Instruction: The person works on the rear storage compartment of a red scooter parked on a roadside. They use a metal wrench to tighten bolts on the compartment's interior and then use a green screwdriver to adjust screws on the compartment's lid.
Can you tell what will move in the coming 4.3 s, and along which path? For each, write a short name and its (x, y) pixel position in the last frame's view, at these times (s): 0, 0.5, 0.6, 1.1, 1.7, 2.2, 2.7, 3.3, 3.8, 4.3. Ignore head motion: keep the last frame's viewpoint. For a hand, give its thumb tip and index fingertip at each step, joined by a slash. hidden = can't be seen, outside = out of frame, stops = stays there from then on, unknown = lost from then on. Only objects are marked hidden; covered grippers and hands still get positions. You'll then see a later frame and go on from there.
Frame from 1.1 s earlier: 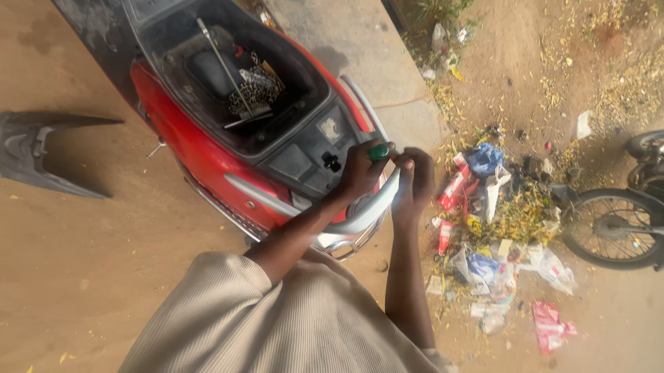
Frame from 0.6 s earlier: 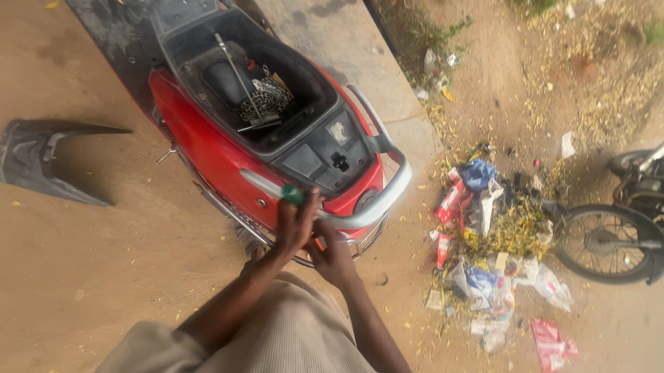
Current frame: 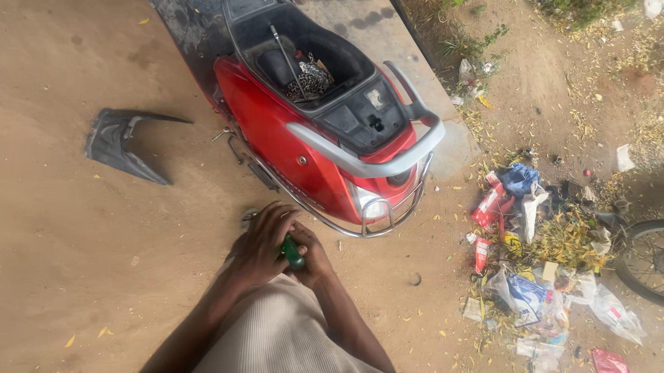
green-handled screwdriver: (292, 252) (315, 198) (324, 191) (320, 79) (283, 30) hidden hidden hidden hidden hidden
left hand: (304, 245)/(296, 210) (216, 225)/(212, 208) (198, 219)/(197, 214) (129, 160)/(131, 160) (163, 123)/(162, 120) (204, 52)/(204, 45) outside (262, 0)/outside outside outside
right hand: (293, 231)/(281, 223) (315, 177)/(314, 171) (323, 167)/(321, 163) (323, 70)/(322, 74) (288, 18)/(292, 28) (284, 7)/(290, 18) outside outside/(306, 0) outside/(297, 4) outside/(290, 3)

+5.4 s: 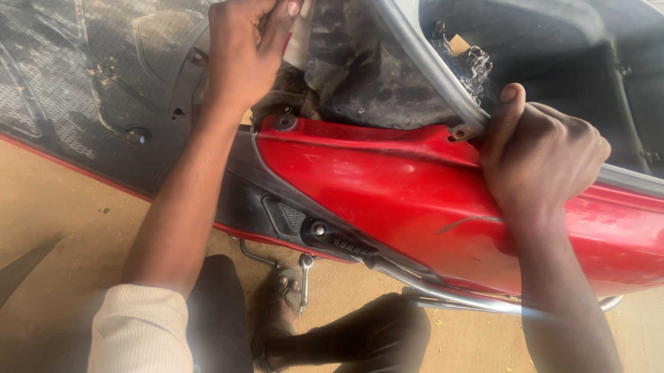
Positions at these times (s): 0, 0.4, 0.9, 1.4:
left hand: (295, 3)/(288, 30) (313, 50)/outside (333, 49)/outside (343, 28)/outside
right hand: (517, 80)/(513, 142) (503, 83)/(498, 143) (495, 82)/(486, 142) (496, 77)/(484, 133)

